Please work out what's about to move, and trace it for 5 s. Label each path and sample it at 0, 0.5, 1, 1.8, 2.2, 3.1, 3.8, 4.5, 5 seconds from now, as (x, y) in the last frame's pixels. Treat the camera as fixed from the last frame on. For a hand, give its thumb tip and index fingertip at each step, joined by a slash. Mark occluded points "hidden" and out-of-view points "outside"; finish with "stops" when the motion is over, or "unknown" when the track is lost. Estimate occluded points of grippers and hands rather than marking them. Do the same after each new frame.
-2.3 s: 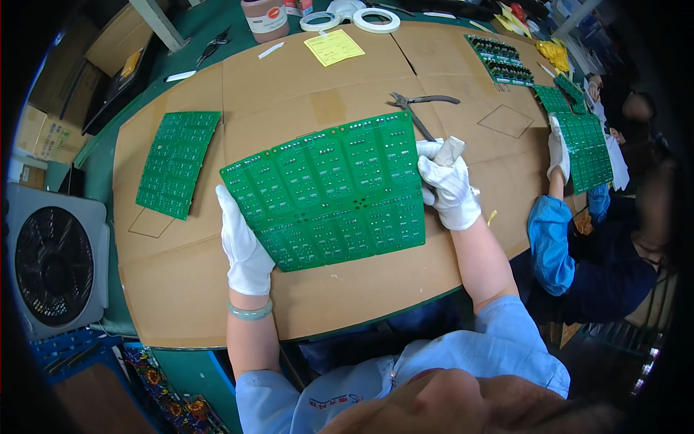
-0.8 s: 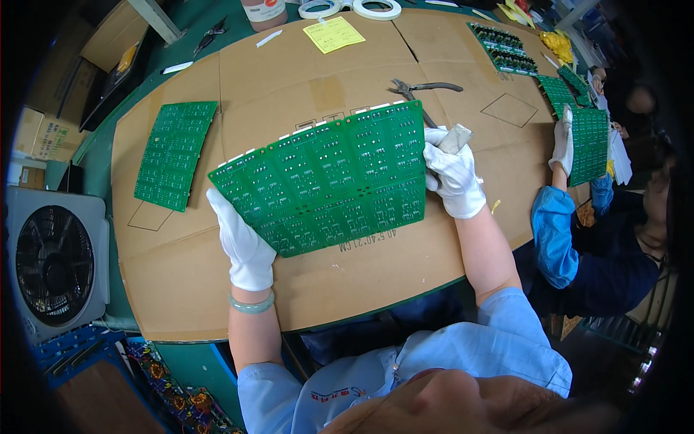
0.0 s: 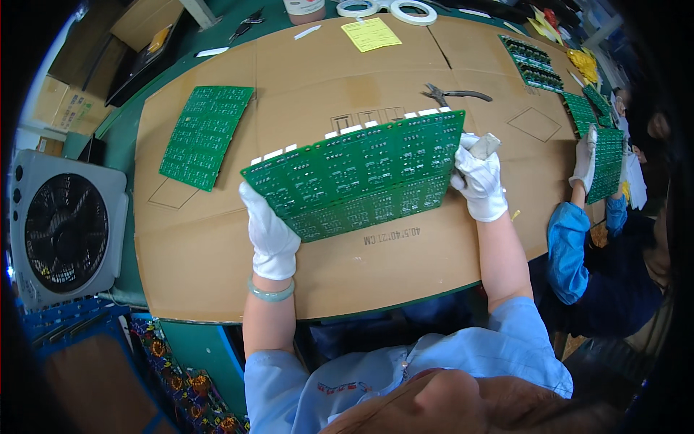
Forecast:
green circuit board panel: (359, 190) (363, 189) (374, 191) (383, 196) (386, 193) (383, 194) (379, 192) (377, 193) (378, 198)
blade with white taped handle: (484, 148) (484, 143) (487, 140) (490, 136) (488, 134) (488, 138) stops
left hand: (239, 183)/(273, 152) (252, 187)/(284, 155) (281, 180)/(284, 155) (262, 180)/(293, 155) (279, 188)/(297, 161) (317, 196)/(270, 157) (318, 193)/(280, 152) (310, 195)/(268, 158) (300, 190)/(272, 158)
right hand: (456, 147)/(437, 142) (460, 143)/(442, 136) (460, 137)/(444, 131) (463, 137)/(451, 130) (464, 132)/(449, 127) (463, 138)/(453, 132) (462, 139)/(454, 132) (460, 140)/(451, 133) (460, 143)/(452, 139)

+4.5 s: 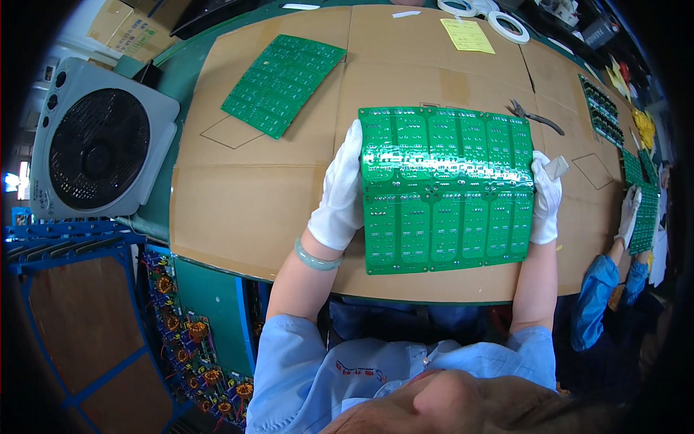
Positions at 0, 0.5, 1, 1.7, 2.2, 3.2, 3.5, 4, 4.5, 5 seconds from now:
green circuit board panel: (453, 188) (454, 193) (450, 195) (446, 195) (444, 192) (441, 191) (441, 195) stops
left hand: (391, 170)/(366, 120) (382, 162)/(366, 121) (347, 136)/(379, 125) (357, 125)/(393, 123) (364, 128)/(400, 127) (359, 126)/(395, 123) (352, 128)/(389, 121) (351, 132)/(385, 119) (349, 129)/(382, 115) (345, 129)/(378, 116)
right hand: (533, 162)/(526, 153) (534, 165)/(527, 159) (532, 167)/(524, 161) (533, 170)/(523, 173) (531, 170)/(521, 172) stops

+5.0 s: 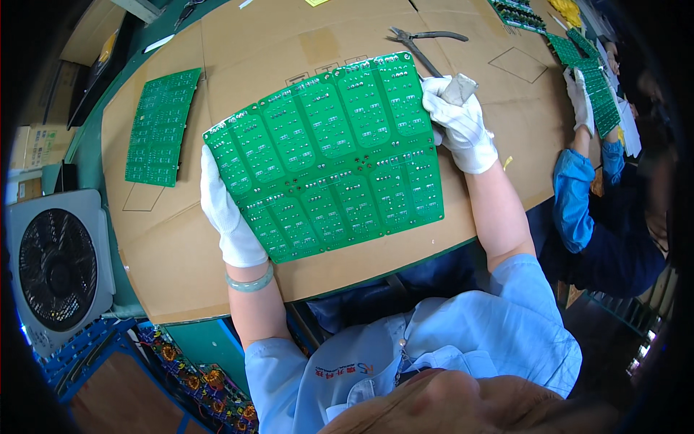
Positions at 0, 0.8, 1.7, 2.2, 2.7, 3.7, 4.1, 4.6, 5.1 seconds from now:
green circuit board panel: (327, 174) (333, 181) (328, 180) (332, 173) (332, 171) (337, 159) (336, 156) (334, 148) (333, 146)
blade with white taped handle: (458, 90) (468, 96) (462, 90) (458, 87) (456, 88) (453, 81) (447, 77) (428, 74) (424, 74)
left hand: (207, 157)/(234, 124) (191, 189)/(207, 150) (198, 188)/(207, 150) (202, 175)/(215, 140) (205, 170)/(220, 140) (204, 158)/(231, 133) (205, 155)/(238, 129) (225, 148)/(252, 127) (235, 147)/(255, 130)
right hand: (422, 100)/(414, 102) (436, 114)/(420, 105) (432, 100)/(422, 103) (425, 93)/(414, 97) (425, 95)/(412, 91) (423, 80)/(412, 79) (416, 79)/(407, 80) (399, 85)/(399, 89) (397, 86)/(395, 90)

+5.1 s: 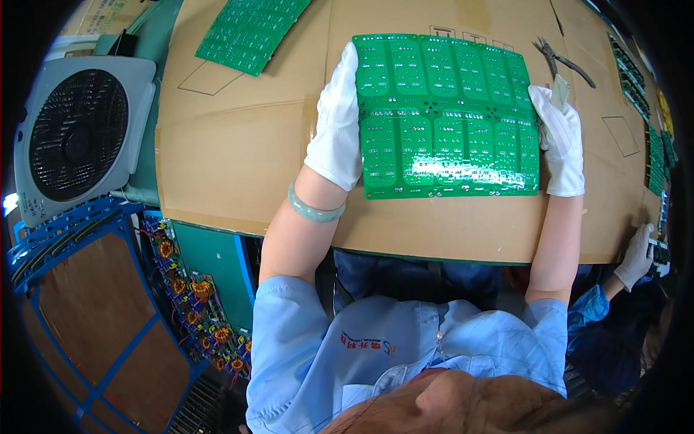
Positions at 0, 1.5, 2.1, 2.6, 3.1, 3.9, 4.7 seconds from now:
green circuit board panel: (458, 111) (426, 103) (422, 105) (423, 106) (419, 103) (425, 106) (425, 105)
blade with white taped handle: (558, 95) (575, 142) (550, 150) (548, 151) (546, 146) stops
left hand: (364, 59)/(388, 54) (371, 61)/(375, 52) (365, 64)/(371, 53) (364, 61)/(373, 53) (361, 62)/(372, 57) (372, 62)/(378, 55) (374, 61)/(380, 54)
right hand: (534, 91)/(525, 92) (600, 110)/(539, 94) (526, 153)/(517, 132) (522, 153)/(516, 138) (524, 146)/(513, 132) (528, 148)/(519, 139) (525, 146)/(514, 132)

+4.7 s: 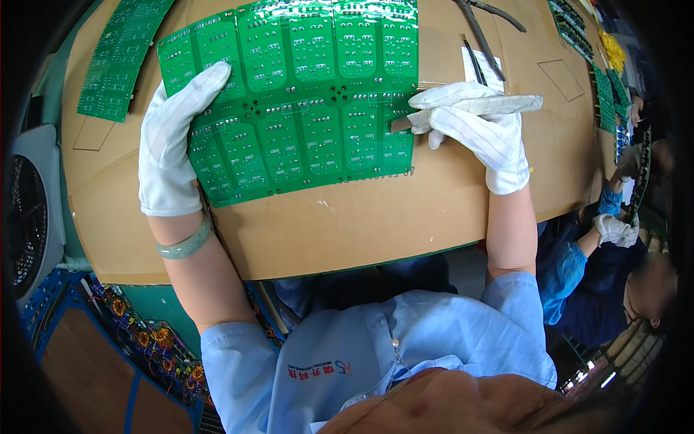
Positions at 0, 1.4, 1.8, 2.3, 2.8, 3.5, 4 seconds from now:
left hand: (215, 70)/(229, 55) (213, 70)/(225, 56) (213, 71)/(225, 57) (206, 77)/(220, 64) (213, 73)/(224, 60) (213, 84)/(224, 67) (206, 78)/(223, 66)
right hand: (439, 117)/(422, 102) (440, 111)/(422, 98) (447, 110)/(428, 94) (439, 123)/(422, 106) (451, 131)/(431, 120) (449, 122)/(428, 111) (447, 126)/(426, 114)

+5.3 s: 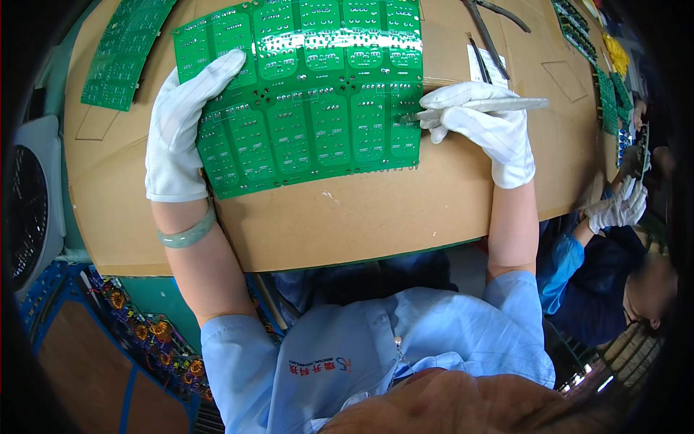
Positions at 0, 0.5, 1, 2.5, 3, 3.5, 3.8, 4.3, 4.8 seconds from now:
green circuit board panel: (304, 85) (303, 86) (304, 89) (311, 78) (314, 78) (319, 71) stops
blade with white taped handle: (474, 107) (479, 99) (458, 114) (490, 109) (494, 108) (496, 104) stops
left hand: (223, 59)/(239, 51) (226, 54)/(246, 49) (215, 59)/(239, 51) (212, 48)/(251, 36) (207, 45)/(249, 33) (201, 41)/(254, 33) (201, 41)/(257, 31) (199, 44)/(251, 31) (201, 42)/(258, 28)
right hand: (456, 112)/(435, 98) (459, 84)/(448, 64) (427, 127)/(434, 113) (451, 117)/(462, 101) (455, 114)/(467, 101) (458, 106)/(469, 98) (451, 108)/(470, 99) (455, 112)/(474, 97) (457, 108)/(473, 94)

